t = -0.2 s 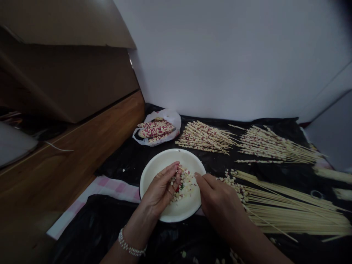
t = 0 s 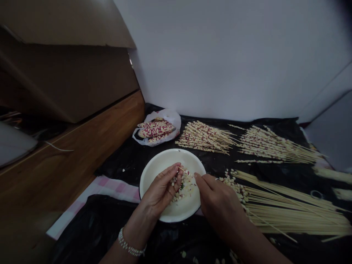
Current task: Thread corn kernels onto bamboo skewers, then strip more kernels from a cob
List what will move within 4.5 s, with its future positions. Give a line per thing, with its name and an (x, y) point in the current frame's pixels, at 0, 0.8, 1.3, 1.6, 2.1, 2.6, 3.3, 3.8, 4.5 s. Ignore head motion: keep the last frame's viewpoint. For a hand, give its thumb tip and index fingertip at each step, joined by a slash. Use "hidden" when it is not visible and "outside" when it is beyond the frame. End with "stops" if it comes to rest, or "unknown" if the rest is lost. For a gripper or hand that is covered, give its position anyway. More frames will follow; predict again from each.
bamboo skewer with corn kernels: (245, 208) (189, 174) (208, 175) (207, 176) (216, 170) (198, 168) (255, 205) stops
handful of corn kernels: (177, 178) (173, 174) (159, 165) (170, 173) (163, 168) (184, 180) (181, 180) stops
left hand: (178, 169)/(179, 164) (174, 166)/(173, 161) (158, 159)/(160, 154) (172, 165)/(171, 161) (167, 161)/(168, 156) (184, 179)/(188, 167) (183, 175)/(186, 167) (183, 173)/(184, 166) (182, 172)/(185, 166)
right hand: (203, 187)/(194, 178) (204, 183)/(200, 168) (219, 182)/(216, 192) (218, 184)/(215, 193) (226, 176)/(221, 174) (212, 182)/(200, 176) (212, 184)/(201, 183) (209, 187)/(198, 182) (208, 187)/(198, 181)

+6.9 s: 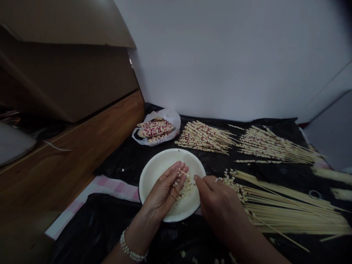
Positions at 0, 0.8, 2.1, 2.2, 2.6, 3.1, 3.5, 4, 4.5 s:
handful of corn kernels: (178, 180) (178, 181) (181, 182) (181, 182) (182, 184) (185, 181) (181, 180) stops
left hand: (181, 171)/(180, 163) (181, 171)/(180, 162) (181, 170)/(183, 166) (181, 170)/(183, 166) (183, 172)/(184, 169) (186, 183)/(187, 168) (182, 175)/(183, 167) (181, 173)/(182, 166) (179, 171)/(180, 166)
right hand: (205, 191)/(197, 194) (205, 192)/(196, 187) (205, 192)/(197, 192) (205, 192)/(197, 192) (205, 192)/(196, 191) (206, 187)/(198, 186) (206, 188)/(197, 184) (206, 190)/(196, 188) (205, 190)/(196, 189)

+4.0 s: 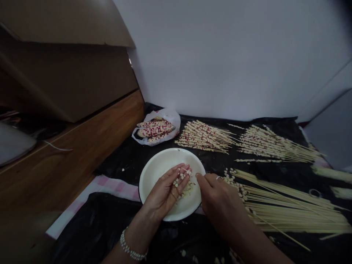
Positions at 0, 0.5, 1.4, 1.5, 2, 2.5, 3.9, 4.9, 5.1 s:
left hand: (181, 172)/(182, 165) (179, 170)/(180, 165) (181, 172)/(181, 168) (182, 173)/(182, 168) (185, 179)/(187, 166) (180, 170)/(183, 165) (176, 168)/(179, 164) (178, 171)/(179, 165) (179, 171)/(179, 166)

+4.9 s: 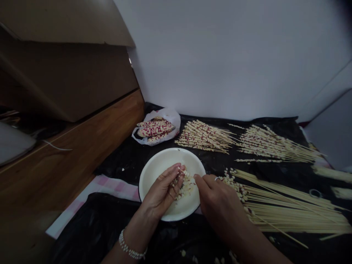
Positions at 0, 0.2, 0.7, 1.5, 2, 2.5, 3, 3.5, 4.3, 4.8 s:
bamboo skewer with corn kernels: (247, 210) (247, 212) (246, 213) (245, 215) (248, 211) (247, 212) (246, 212) (246, 214) (244, 216) (201, 180)
handful of corn kernels: (177, 179) (178, 179) (180, 179) (185, 181) (182, 175) (180, 177) (180, 178) (180, 178) (180, 183) (158, 169)
left hand: (178, 171)/(179, 165) (178, 171)/(179, 166) (180, 171)/(181, 166) (188, 173)/(191, 172) (185, 179)/(184, 162) (180, 170)/(181, 165) (181, 171)/(182, 164) (179, 170)/(181, 164) (181, 173)/(184, 169) (159, 161)/(160, 154)
right hand: (204, 189)/(195, 186) (204, 189)/(195, 187) (204, 190)/(195, 190) (202, 189)/(194, 188) (205, 187)/(197, 187) (204, 188)/(195, 188) (204, 191)/(195, 191) (205, 190)/(195, 190) (201, 192)/(192, 181) (202, 189)/(205, 173)

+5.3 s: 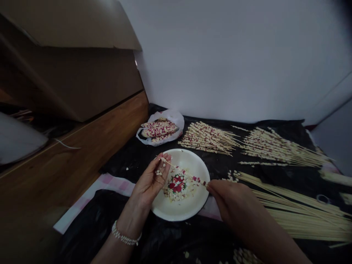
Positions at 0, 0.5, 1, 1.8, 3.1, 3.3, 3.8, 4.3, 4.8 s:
bamboo skewer with corn kernels: (205, 183) (212, 175) (202, 170) (260, 212) (256, 216) (254, 217) (254, 218) (256, 214) (255, 215)
handful of corn kernels: (160, 169) (168, 170) (187, 181) (181, 182) (180, 179) (180, 180) (181, 182) (183, 179) (182, 177)
left hand: (161, 160)/(161, 154) (168, 158)/(170, 153) (186, 172)/(192, 165) (184, 172)/(187, 164) (182, 169)/(182, 164) (182, 169)/(183, 164) (184, 170)/(186, 167) (186, 183)/(187, 165) (184, 173)/(185, 166)
right hand: (220, 192)/(215, 203) (225, 183)/(220, 188) (217, 185)/(204, 175) (215, 185)/(203, 174) (212, 191)/(199, 180) (211, 191)/(199, 180) (210, 192)/(199, 177) (214, 187)/(202, 176) (212, 187)/(200, 178)

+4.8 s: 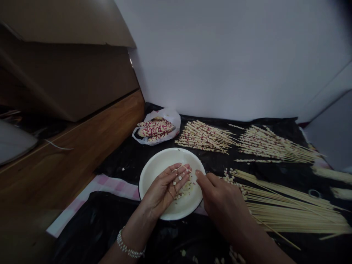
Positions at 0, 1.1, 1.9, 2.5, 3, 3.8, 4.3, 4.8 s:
left hand: (180, 173)/(181, 165) (178, 170)/(180, 165) (178, 170)/(179, 165) (177, 169)/(180, 167) (183, 173)/(184, 171) (180, 174)/(182, 163) (178, 174)/(180, 162) (184, 212)/(184, 203)
right hand: (207, 186)/(196, 177) (208, 192)/(194, 178) (208, 192)/(195, 178) (207, 192)/(194, 178) (206, 193)/(193, 179) (206, 189)/(194, 181) (209, 188)/(195, 175) (209, 187)/(196, 176)

